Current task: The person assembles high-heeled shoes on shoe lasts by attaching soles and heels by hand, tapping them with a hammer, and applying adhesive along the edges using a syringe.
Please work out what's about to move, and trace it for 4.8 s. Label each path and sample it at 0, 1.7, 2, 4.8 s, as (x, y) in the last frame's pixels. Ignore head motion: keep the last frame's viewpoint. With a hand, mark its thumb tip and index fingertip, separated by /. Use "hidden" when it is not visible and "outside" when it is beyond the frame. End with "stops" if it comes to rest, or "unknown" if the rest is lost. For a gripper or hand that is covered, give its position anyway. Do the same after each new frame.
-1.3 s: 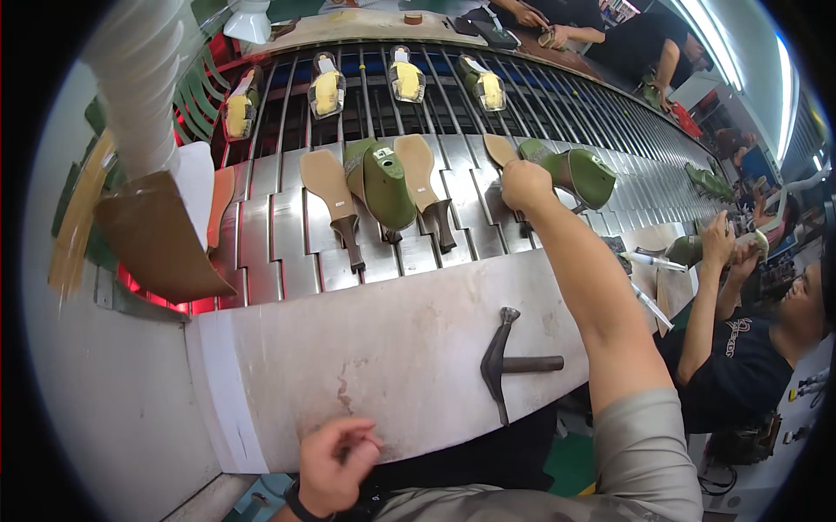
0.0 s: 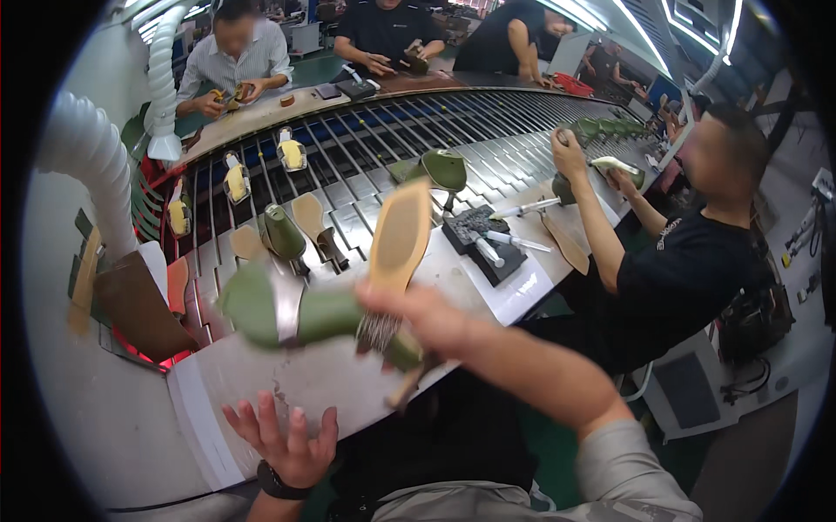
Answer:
silver-strapped shoe on green last: (313, 311) (272, 354) (278, 366) (269, 433)
tan sole with metallic heel: (397, 268) (404, 354) (416, 416) (362, 410)
left hand: (317, 412)/(287, 402) (244, 325)/(275, 301) (260, 363)/(284, 315) (229, 355)/(305, 319)
right hand: (351, 288)/(342, 305) (428, 399)/(429, 371) (431, 429)/(415, 421) (367, 427)/(343, 405)

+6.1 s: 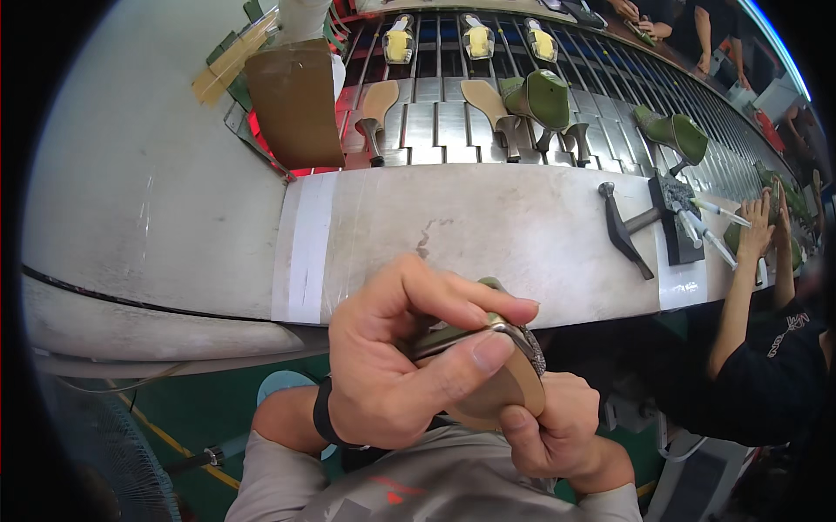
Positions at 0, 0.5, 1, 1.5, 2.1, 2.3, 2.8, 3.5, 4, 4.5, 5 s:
silver-strapped shoe on green last: (477, 333) (485, 312) (496, 248) (502, 245) (503, 240) (505, 236) (505, 262) (478, 273) (470, 273) (450, 282) (479, 289)
tan sole with metallic heel: (503, 389) (445, 366) (494, 311) (492, 311) (498, 302) (501, 300) (547, 284) (503, 280) (496, 278) (473, 285) (512, 292)
left hand: (480, 334)/(471, 309) (439, 312)/(421, 289) (454, 309)/(458, 284) (465, 301)/(472, 283) (479, 299)/(475, 284) (487, 292)/(480, 279) (547, 197)/(531, 175) (473, 163)/(529, 216) (472, 164)/(524, 217) (477, 181)/(499, 203) (519, 178)/(529, 207)
right hand: (488, 405)/(504, 411) (477, 372)/(498, 370) (496, 318)/(510, 307) (499, 312)/(513, 296) (520, 301)/(530, 290) (517, 298)/(533, 290) (602, 243)/(614, 196) (522, 280)/(515, 245) (518, 270)/(509, 234) (509, 239)/(510, 209) (537, 233)/(556, 241)

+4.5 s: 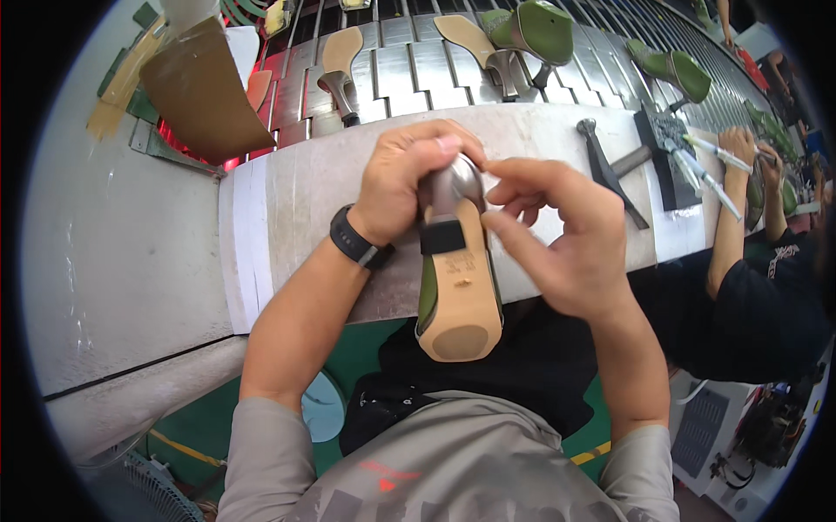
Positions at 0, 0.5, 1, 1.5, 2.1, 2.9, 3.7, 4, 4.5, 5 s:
silver-strapped shoe on green last: (432, 268) (469, 273) (483, 271) (432, 254) (437, 269) (466, 277) (419, 182) (403, 149) (410, 197) (404, 201)
tan sole with metallic heel: (460, 268) (508, 271) (522, 264) (467, 257) (467, 271) (508, 271) (453, 180) (437, 146) (446, 196) (441, 203)
left hand: (449, 140)/(479, 163) (501, 130)/(515, 161) (524, 119)/(533, 157) (448, 89)/(497, 145) (449, 93)/(496, 157) (493, 129)/(514, 175) (370, 86)/(429, 118) (376, 87)/(430, 124) (363, 95)/(417, 117) (350, 90)/(409, 117)
right hand: (498, 210)/(497, 174) (536, 206)/(555, 208) (543, 185)/(570, 215) (533, 206)/(534, 211) (522, 213)/(526, 219) (565, 209)/(540, 216) outside outside outside (449, 42)/outside

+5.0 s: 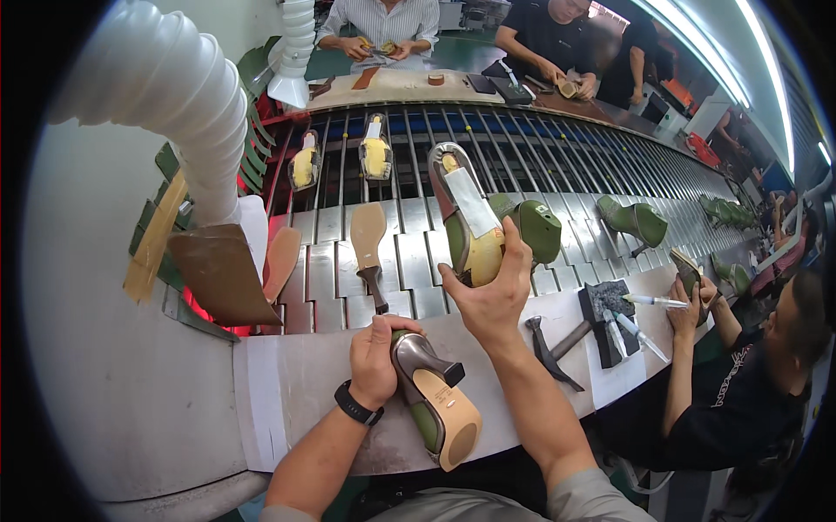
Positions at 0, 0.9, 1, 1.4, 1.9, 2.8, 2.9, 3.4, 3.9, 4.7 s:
silver-strapped shoe on green last: (418, 398) (414, 401) (413, 399) (410, 401) (410, 406) outside outside outside outside outside
tan sole with metallic heel: (444, 399) (441, 394) (440, 393) (435, 395) (435, 399) outside outside outside outside outside
shoe on green last with glued bottom: (466, 215) (456, 228) (450, 227) (455, 161) (458, 157) hidden hidden hidden hidden hidden
left hand: (376, 311)/(417, 327) (372, 305)/(418, 323) (373, 305)/(419, 323) (383, 314)/(418, 335) (385, 315)/(419, 335) (533, 475)/(536, 496) (537, 477)/(538, 497) (541, 471)/(538, 493) (434, 459)/(484, 480) (503, 483)/(495, 470)
right hand: (450, 263)/(510, 214) (450, 255)/(497, 224) (449, 247)/(488, 226) (440, 172)/(486, 162) (459, 164)/(475, 156) outside outside outside (523, 485)/(516, 475) (479, 507)/(478, 495)

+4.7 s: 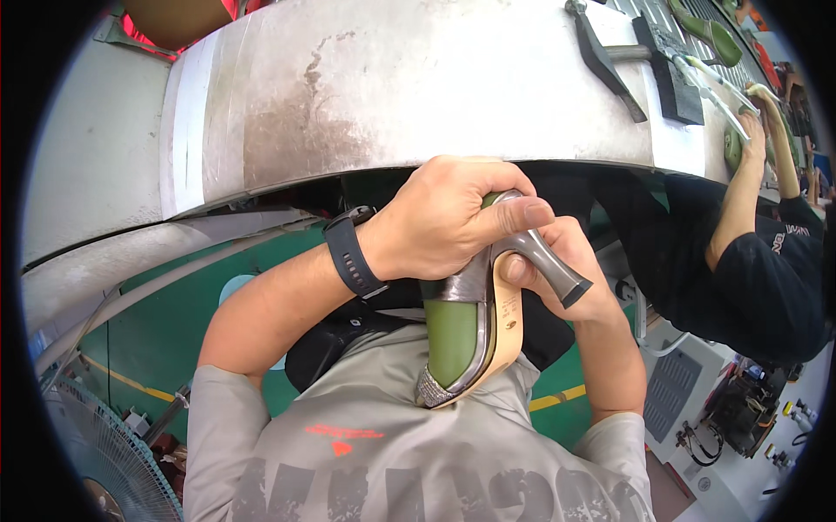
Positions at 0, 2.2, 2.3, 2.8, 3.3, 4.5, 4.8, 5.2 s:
silver-strapped shoe on green last: (460, 313) (406, 282) (392, 232) (488, 277) (494, 255) (487, 257) (493, 262) (503, 260)
tan sole with metallic heel: (507, 307) (445, 248) (487, 258) (518, 256) (516, 251) (511, 250) (519, 264) (526, 266)
left hand: (545, 208)/(525, 200) (429, 290)/(341, 115) (481, 340)/(331, 206) (515, 214)/(534, 246) (493, 209)/(510, 244) (493, 192)/(516, 228) (494, 203)/(508, 248) (515, 213)/(503, 249)
right hand: (494, 262)/(489, 252) (645, 302)/(584, 148) (785, 335)/(695, 130) (583, 265)/(537, 284) (562, 274)/(539, 311) (564, 256)/(533, 261) (518, 279)/(493, 276) (497, 298)/(478, 269)

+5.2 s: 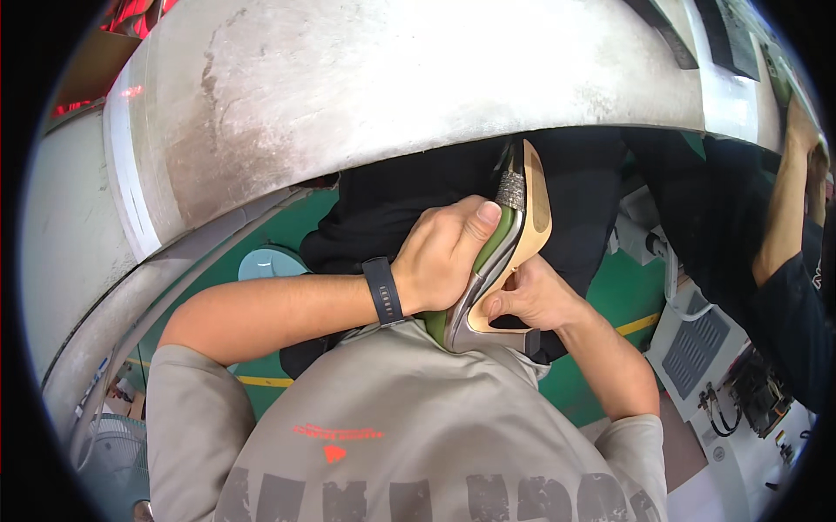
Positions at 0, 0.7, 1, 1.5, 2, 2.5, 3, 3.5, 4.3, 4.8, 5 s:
silver-strapped shoe on green last: (487, 248) (489, 240) (497, 245) (506, 243) (533, 236) (397, 3) (396, 2) outside outside outside outside
tan sole with metallic heel: (516, 254) (517, 245) (523, 257) (529, 254) (547, 304) (361, 123) (352, 144) (324, 144) (318, 142) (312, 150) (302, 158)
cobbler's hammer: (657, 18) (657, 18) (657, 18) (657, 18) (657, 18) (657, 18) (657, 18) outside (657, 29) (671, 31) outside
left hand: (493, 194)/(490, 230) (495, 194)/(490, 219) (497, 201)/(490, 230) (506, 191)/(495, 219) (544, 332)/(553, 139) (416, 80)/outside (418, 104)/outside outside (455, 8)/outside (446, 30)/outside (444, 24)/outside
right hand: (478, 298)/(464, 251) (469, 291)/(468, 261) (503, 283)/(475, 253) (484, 281)/(484, 272) (466, 339)/(471, 214) (503, 32)/outside (462, 56)/outside outside outside outside outside

